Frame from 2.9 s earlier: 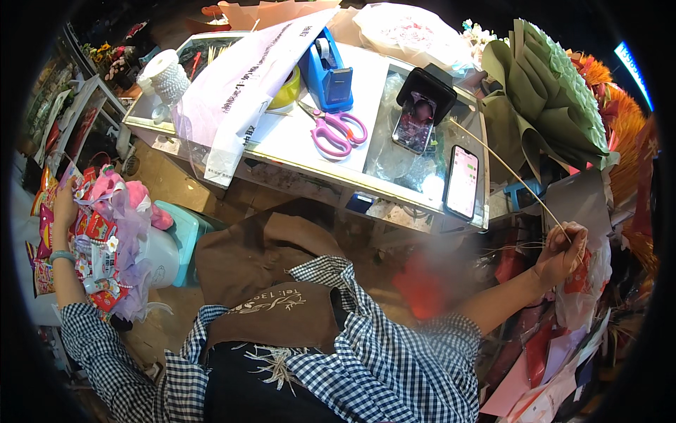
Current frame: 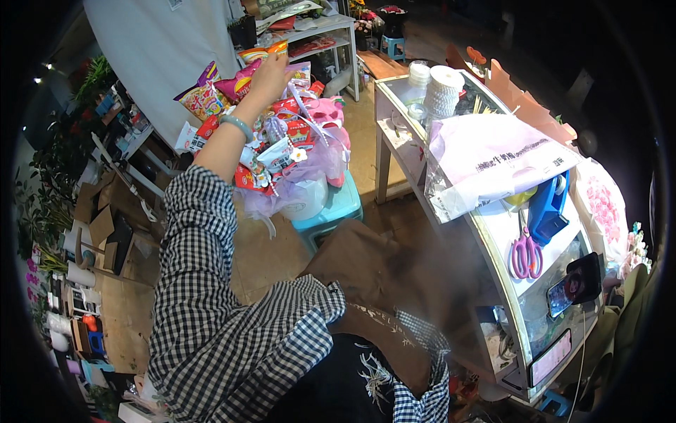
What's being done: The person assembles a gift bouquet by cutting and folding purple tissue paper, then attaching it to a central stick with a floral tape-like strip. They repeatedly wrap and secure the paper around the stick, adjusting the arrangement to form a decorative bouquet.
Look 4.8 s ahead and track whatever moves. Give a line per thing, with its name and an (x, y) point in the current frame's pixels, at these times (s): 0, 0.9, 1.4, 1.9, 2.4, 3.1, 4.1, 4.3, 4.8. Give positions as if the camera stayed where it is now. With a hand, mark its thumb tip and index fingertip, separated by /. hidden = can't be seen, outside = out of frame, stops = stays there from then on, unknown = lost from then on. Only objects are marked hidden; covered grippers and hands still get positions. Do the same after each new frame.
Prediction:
left hand: (294, 74)/(290, 66) (283, 80)/(282, 80) (271, 69)/(264, 64) (269, 69)/(270, 67) (272, 69)/(274, 64) (270, 75)/(274, 71) (269, 73)/(272, 68) (270, 71)/(274, 65) (274, 74)/(280, 66)

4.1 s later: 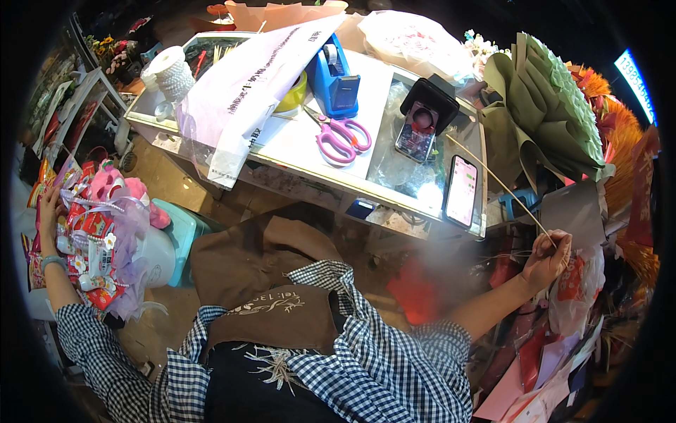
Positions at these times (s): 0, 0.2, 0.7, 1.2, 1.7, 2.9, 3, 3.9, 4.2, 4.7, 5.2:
thin wooden stick: (504, 185) (503, 186) (505, 186) (504, 186) (504, 185) (504, 172) (495, 162) (494, 157) (506, 184) (505, 188) (411, 153)
left hand: (58, 192)/(58, 185) (57, 190)/(57, 182) (61, 188)/(61, 177) (61, 189)/(61, 183) (61, 192)/(63, 187) (59, 194)/(57, 182) (54, 194)/(52, 185) (58, 261)/(55, 258) (55, 267)/(52, 260) (54, 268)/(51, 260) (48, 270)/(45, 262)
right hand: (569, 238)/(555, 235) (569, 239)/(555, 235) (569, 238)/(554, 234) (569, 237)/(555, 235) (570, 236)/(555, 235) (577, 242)/(559, 223) (575, 237)/(557, 223) (570, 225)/(559, 218) (570, 238)/(556, 233) (569, 242)/(555, 237) (429, 186)/(428, 182)

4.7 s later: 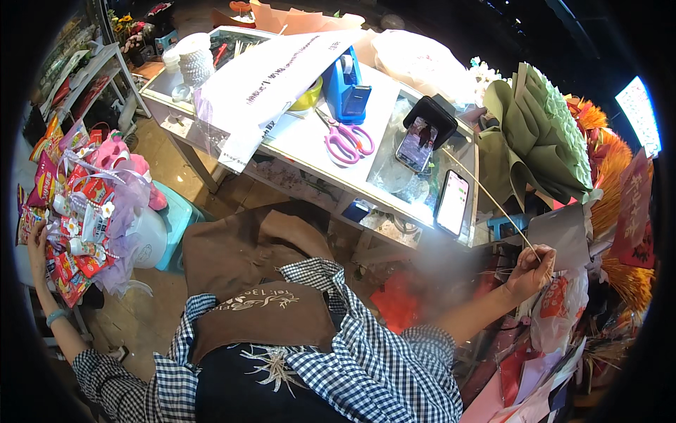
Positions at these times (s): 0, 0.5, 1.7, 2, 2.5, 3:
thin wooden stick: (494, 201) (410, 162) hidden hidden hidden hidden
pack of purple tissue paper: (264, 90) (264, 90) (264, 90) (264, 88) (273, 84) (386, 160)
left hand: (43, 230)/(41, 222) (36, 232)/(34, 223) (243, 277)/(241, 285) (239, 274)/(237, 283) (234, 279)/(233, 290) (264, 271)/(260, 275)
right hand: (553, 253)/(539, 248) (424, 193)/(424, 190) (268, 260)/(267, 260) (265, 144)/(264, 143) (290, 91)/(299, 81) (479, 255)/(477, 244)

